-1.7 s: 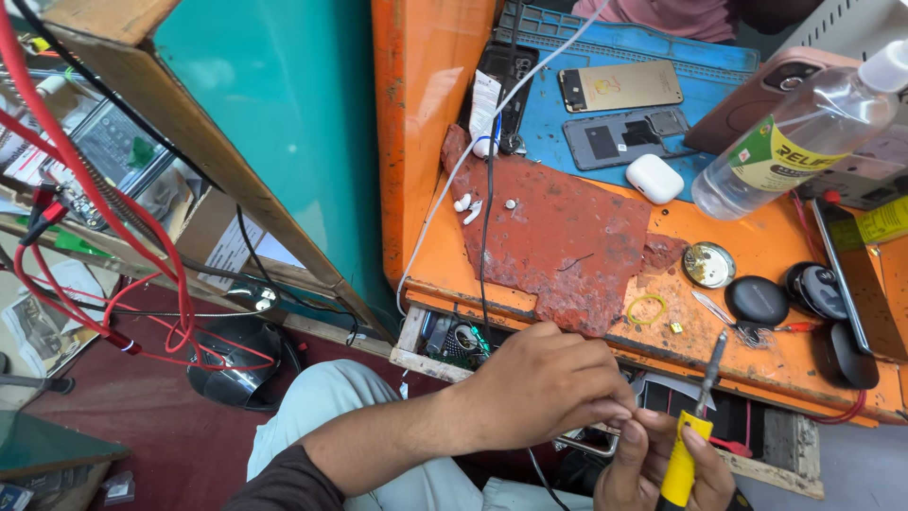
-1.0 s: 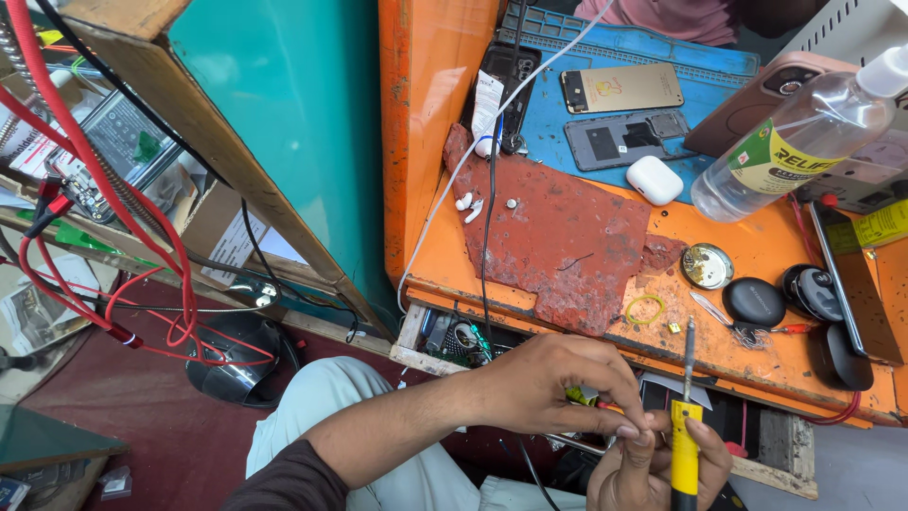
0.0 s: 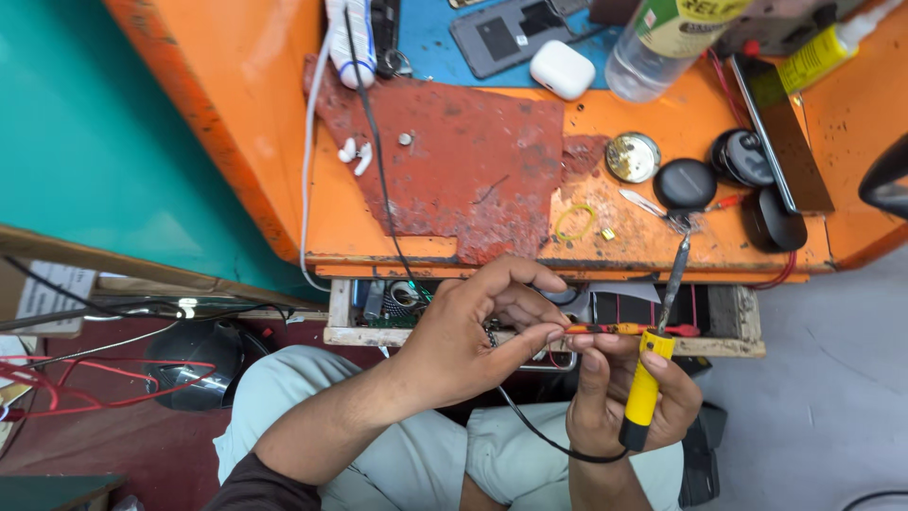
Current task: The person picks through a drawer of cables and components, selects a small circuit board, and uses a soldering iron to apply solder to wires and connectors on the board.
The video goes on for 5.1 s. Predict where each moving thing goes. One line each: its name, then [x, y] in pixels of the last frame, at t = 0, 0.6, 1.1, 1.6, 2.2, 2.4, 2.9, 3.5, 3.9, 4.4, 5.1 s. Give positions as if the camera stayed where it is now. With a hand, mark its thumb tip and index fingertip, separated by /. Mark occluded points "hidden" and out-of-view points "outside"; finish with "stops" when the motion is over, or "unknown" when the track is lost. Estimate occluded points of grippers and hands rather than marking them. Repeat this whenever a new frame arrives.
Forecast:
yellow soldering iron: [655, 351] [637, 328] [627, 305] [597, 343] [584, 346] [581, 345] [585, 349] [582, 351] [591, 351] stops
thin short red wire: hidden hidden [569, 326] [516, 288] [513, 273] [512, 273] [511, 277] stops
left hand: [553, 333]/[555, 290] [569, 346]/[572, 309] [549, 350]/[547, 336] [506, 289]/[497, 284] stops
right hand: [596, 357]/[655, 357] [594, 347]/[631, 340] [585, 328]/[626, 320] [587, 380]/[609, 335] [594, 371]/[599, 332] [591, 370]/[592, 331] [593, 364]/[596, 333] [589, 367]/[591, 336] [601, 373]/[605, 338] [594, 362]/[594, 332] [599, 371]/[604, 337]

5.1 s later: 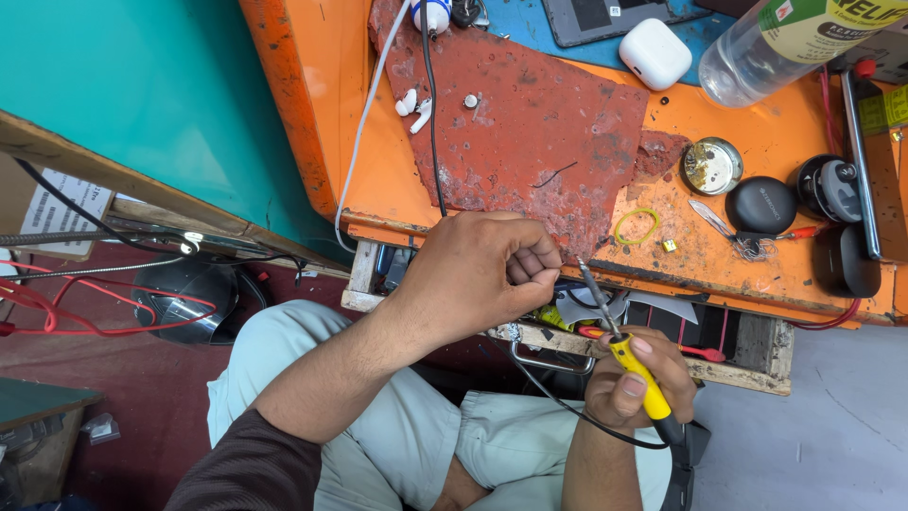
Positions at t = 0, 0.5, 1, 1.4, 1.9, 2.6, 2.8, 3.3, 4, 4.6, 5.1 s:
yellow soldering iron: [627, 353] [664, 338] [733, 233] [717, 235] [639, 347] [627, 349] [625, 349] [629, 343] [623, 346] [626, 344] [621, 350]
right hand: [634, 375]/[643, 341] [672, 368]/[692, 337] [742, 237]/[756, 224] [726, 243]/[743, 232] [642, 365]/[670, 351] [636, 359]/[647, 343] [635, 353]/[645, 337] [634, 349]/[647, 333] [624, 353]/[643, 338] [631, 354]/[646, 336] [624, 356]/[639, 340]

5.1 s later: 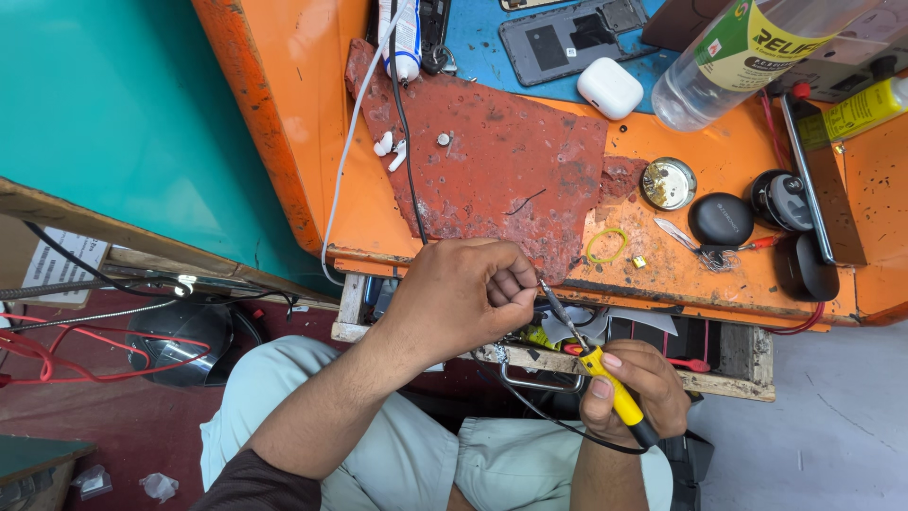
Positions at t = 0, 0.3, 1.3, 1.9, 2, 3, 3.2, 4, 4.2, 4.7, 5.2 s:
yellow soldering iron: [597, 365] [598, 365] [601, 364] [600, 367] [601, 367] [609, 366] [615, 368] [604, 366] [605, 367] [640, 366] [624, 363]
thin short red wire: [539, 281] [539, 282] [538, 282] [539, 286] [540, 286] [541, 286] [542, 286] [537, 285] [538, 286] [564, 346] [570, 363]
left hand: [528, 299]/[522, 289] [528, 298]/[521, 288] [527, 298]/[520, 290] [530, 300]/[522, 292] [530, 299]/[522, 291] [528, 299]/[522, 294] [526, 300]/[521, 295] [527, 300]/[521, 293] [526, 300]/[521, 293] [548, 354]/[554, 338] [559, 366]/[562, 349]
right hand: [600, 371]/[615, 354] [601, 375]/[617, 358] [610, 373]/[622, 353] [609, 377]/[623, 356] [611, 376]/[624, 356] [619, 380]/[630, 358] [625, 386]/[632, 358] [613, 377]/[625, 357] [615, 381]/[626, 360] [620, 395]/[653, 378] [581, 371]/[627, 369]

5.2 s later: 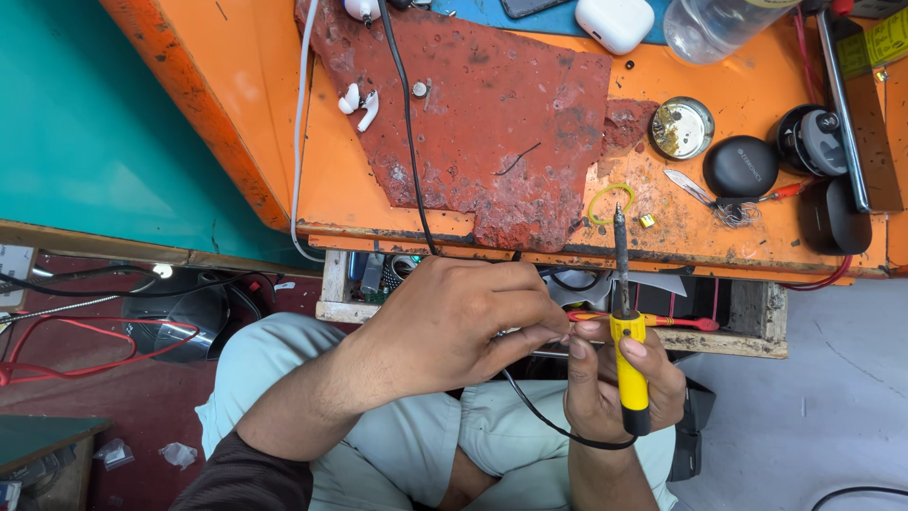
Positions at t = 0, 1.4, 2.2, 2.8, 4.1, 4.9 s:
yellow soldering iron: [627, 334] [610, 340] [603, 340] [610, 343] [618, 346] [709, 203]
thin short red wire: [567, 338] [543, 259] [540, 256] [540, 256] [539, 256] [536, 263]
left hand: [555, 345]/[558, 326] [530, 273]/[521, 261] [529, 271]/[517, 266] [526, 271]/[517, 266] [526, 272]/[515, 264] [519, 271]/[510, 271]
right hand: [580, 343]/[631, 341] [622, 367]/[635, 330] [613, 355]/[620, 328] [619, 362]/[632, 332] [627, 365]/[639, 335] [728, 205]/[733, 198]

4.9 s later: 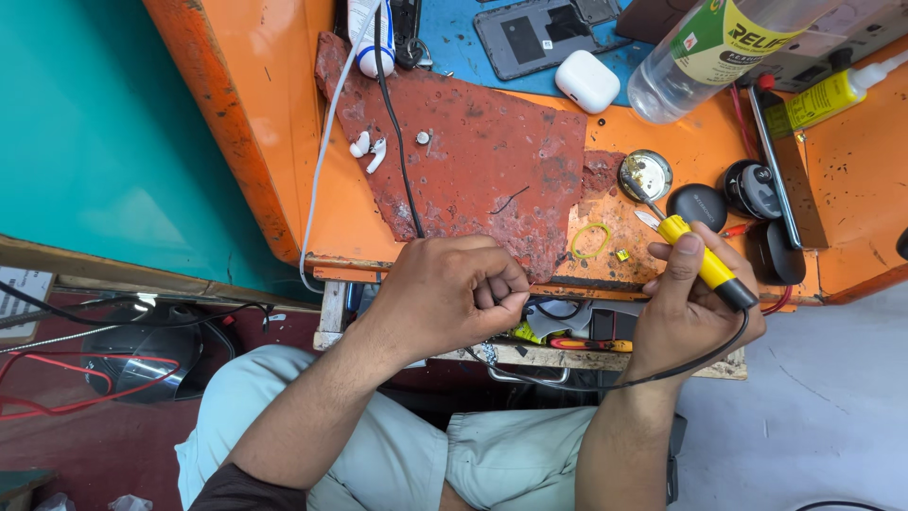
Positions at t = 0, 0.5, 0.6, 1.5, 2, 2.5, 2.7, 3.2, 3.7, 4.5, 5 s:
yellow soldering iron: [678, 237] [703, 298] [700, 325] [616, 356] [593, 373] [605, 370] [637, 363] [609, 333] [634, 316] stops
left hand: [518, 295]/[510, 295] [521, 298]/[512, 295] [522, 298]/[513, 294] [519, 296]/[510, 290] [519, 298]/[509, 293] [516, 299]/[510, 294] [527, 306]/[519, 299] [553, 354]/[549, 334] outside outside outside
right hand: [694, 238]/[697, 232] [748, 307]/[714, 297] [758, 335]/[703, 319] [652, 376]/[649, 354] [616, 383]/[620, 366] [630, 399]/[635, 368] [642, 415]/[663, 373] [565, 334]/[595, 339] [584, 318]/[619, 326] [581, 314]/[611, 325] [578, 314]/[607, 322]

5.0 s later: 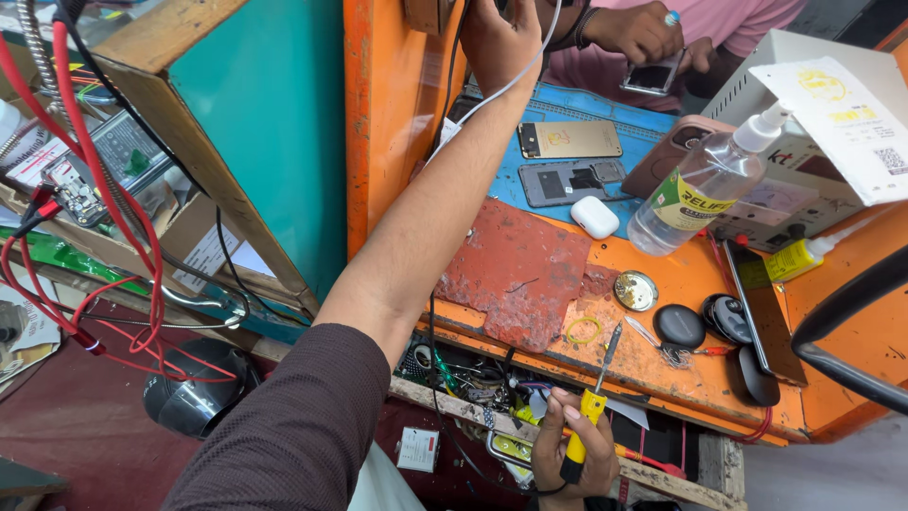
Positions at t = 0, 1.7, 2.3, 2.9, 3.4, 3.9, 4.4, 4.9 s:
yellow soldering iron: [593, 406] [593, 410] [592, 408] [587, 414] [570, 413] [632, 341] [634, 331] [581, 286]
thin short red wire: hidden hidden hidden [536, 404] [525, 394] [519, 335] [516, 328] [525, 296]
tiny yellow component: [591, 350] [591, 350] [591, 350] [591, 350] [591, 350] [588, 339] [579, 332] [531, 293]
left hand: outside [513, 54]/[494, 56] [522, 146]/[496, 101] [501, 415]/[521, 367] [505, 394]/[515, 382] [508, 341]/[505, 329] [503, 334]/[512, 322] [515, 309]/[520, 296]
right hand: [554, 400]/[574, 406] [554, 400]/[575, 410] [553, 401]/[575, 412] [545, 416]/[576, 425] [530, 418]/[556, 423] [597, 354]/[611, 346] [588, 342]/[613, 338] [540, 308]/[573, 301]

